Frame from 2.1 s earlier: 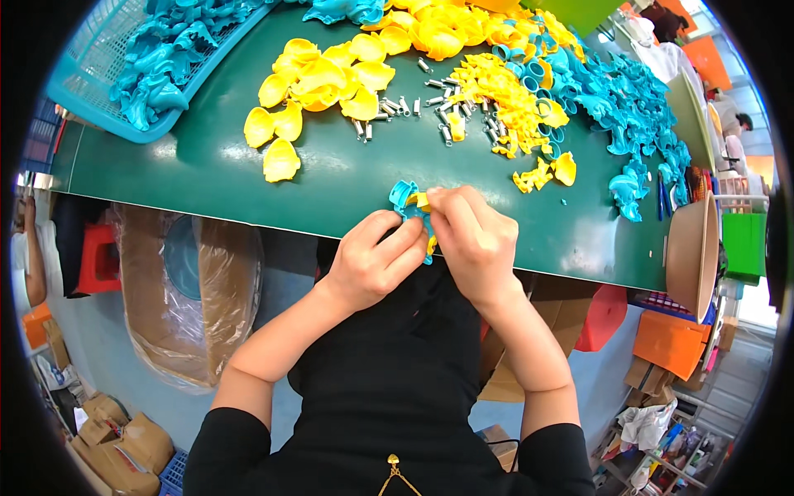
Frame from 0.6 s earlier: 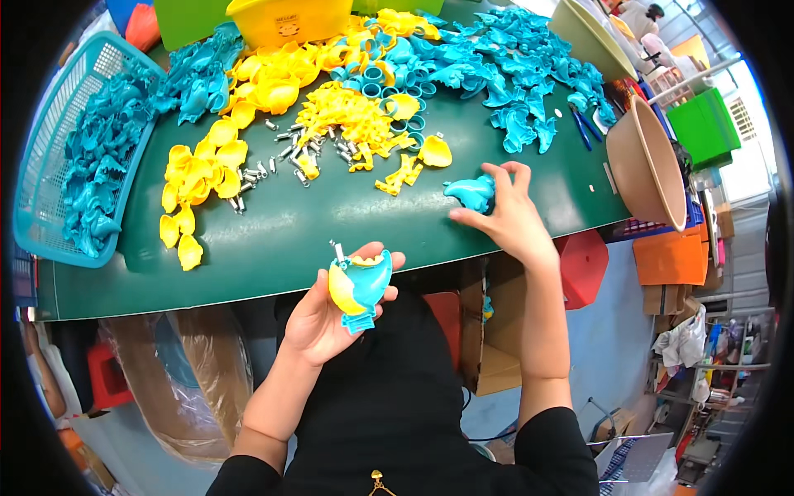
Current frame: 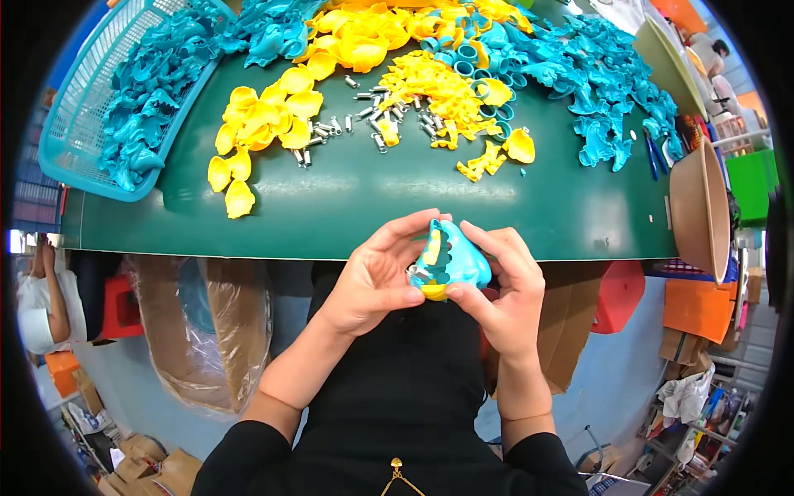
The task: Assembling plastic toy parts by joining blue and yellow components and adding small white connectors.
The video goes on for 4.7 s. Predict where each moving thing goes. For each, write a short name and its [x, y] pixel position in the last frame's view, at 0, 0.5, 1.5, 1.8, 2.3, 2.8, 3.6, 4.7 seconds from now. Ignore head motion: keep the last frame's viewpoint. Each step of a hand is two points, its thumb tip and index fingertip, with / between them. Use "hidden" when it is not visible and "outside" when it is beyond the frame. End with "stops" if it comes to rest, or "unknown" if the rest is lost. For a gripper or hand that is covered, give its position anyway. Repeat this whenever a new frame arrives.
blue toy shell half with spring and yellow teeth: [422, 258] [420, 266] [409, 243] [410, 243] [420, 254] [415, 246] [426, 237] [410, 243]
yellow toy belly piece: [435, 291] [431, 297] [417, 259] [415, 261] [427, 272] [423, 262] [433, 254] hidden
blue toy shell half: [463, 258] [441, 265] [418, 240] [420, 240] [426, 247] [423, 241] [425, 273] [417, 229]
left hand: [424, 296]/[429, 208] [428, 306]/[429, 215] [417, 251]/[412, 207] [427, 261]/[406, 197] [431, 278]/[423, 213] [425, 255]/[416, 205] [410, 290]/[409, 214] [411, 252]/[409, 226]
right hand: [437, 289]/[464, 225] [423, 294]/[445, 233] [422, 274]/[444, 235] [431, 280]/[443, 235] [444, 279]/[448, 233] [413, 291]/[447, 218] [424, 296]/[454, 242] [414, 267]/[424, 208]

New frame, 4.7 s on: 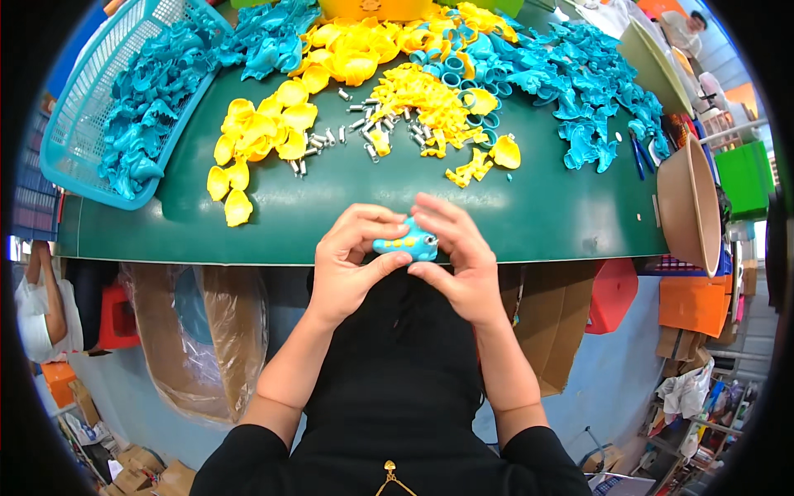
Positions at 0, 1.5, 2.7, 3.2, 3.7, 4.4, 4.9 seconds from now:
blue toy shell half with spring and yellow teeth: [403, 249] [467, 208] hidden hidden hidden hidden hidden
blue toy shell half: [409, 233] [470, 194] hidden hidden hidden hidden hidden
large heap of blue shell halves: [568, 89] [568, 89] [560, 114] [536, 136] [519, 117] stops
small heap of blue shell halves: [267, 40] [267, 40] [267, 40] [267, 40] [279, 45] [275, 91] [238, 87]
left hand: [405, 257]/[402, 233] [441, 233]/[442, 182] [554, 82]/[539, 72] [536, 102]/[528, 86] outside [294, 74]/[287, 61] [252, 170]/[254, 154]
right hand: [407, 273]/[416, 216] [456, 225]/[475, 185] [588, 93]/[584, 88] [541, 79]/[534, 71] [439, 29]/[439, 22] [325, 89]/[317, 78] [353, 138]/[357, 131]

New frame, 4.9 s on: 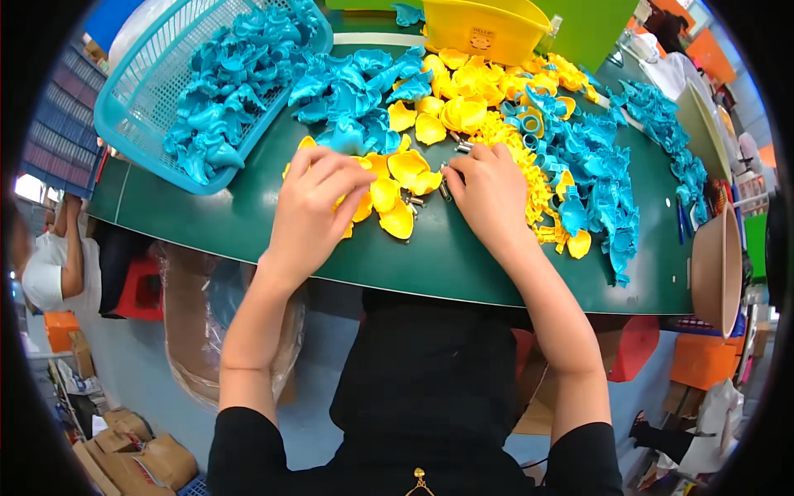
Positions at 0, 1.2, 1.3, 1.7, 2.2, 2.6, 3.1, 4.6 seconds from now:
blue toy shell half: [340, 140] [472, 285] [476, 286] [473, 288] [471, 285] [475, 283] [474, 276] [451, 280]
small metal spring: hidden [502, 286] [493, 282] [496, 278] [488, 271] [492, 264] [478, 252] [481, 288]
small yellow teeth strip: hidden hidden hidden hidden hidden hidden [512, 264] [463, 294]
left hand: [359, 186]/[367, 172] [451, 303]/[462, 294] [453, 304]/[458, 296] [450, 302]/[457, 297] [447, 304]/[456, 295] [461, 307]/[468, 297] [465, 302]/[473, 292] [448, 300]/[451, 288]
right hand: [453, 174]/[456, 167] [510, 286]/[506, 276] [500, 283]/[497, 275] [499, 281]/[498, 273] [491, 274]/[493, 269] [521, 224]/[525, 221] [528, 267]/[530, 257] [477, 210]/[468, 192]

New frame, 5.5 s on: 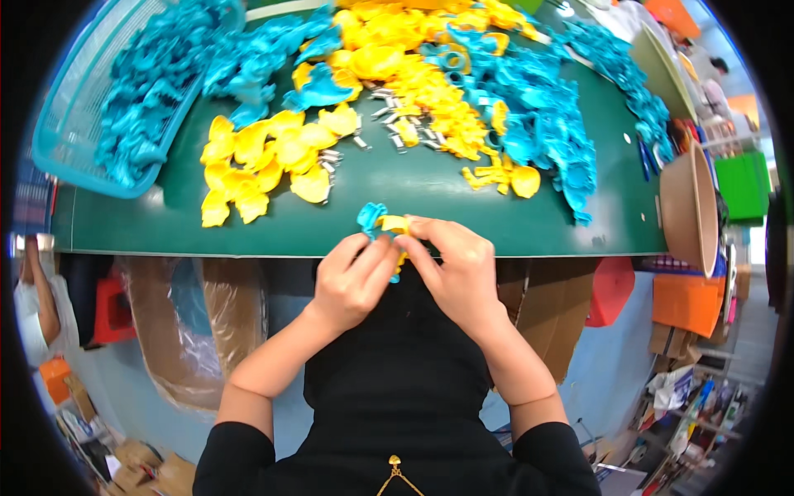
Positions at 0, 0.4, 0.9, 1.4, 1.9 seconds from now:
blue toy shell half: [378, 233] [421, 325] [405, 270] [400, 257] [413, 263]
small metal spring: hidden hidden [378, 233] [367, 265] [407, 281]
small yellow teeth strip: [401, 260] [448, 321] [406, 242] [387, 242] [418, 252]
yellow toy belly piece: [395, 224] [409, 300] [379, 274] [405, 283] [427, 293]
blue toy shell half: hidden hidden [488, 196] [454, 214] [442, 260]
left hand: [387, 262]/[391, 245] [399, 263]/[449, 300] [353, 244]/[403, 230] [392, 291]/[385, 208] [425, 306]/[409, 213]
right hand: [404, 237]/[414, 229] [444, 276]/[445, 264] [497, 185]/[488, 180] [447, 234]/[467, 196] [435, 289]/[445, 234]

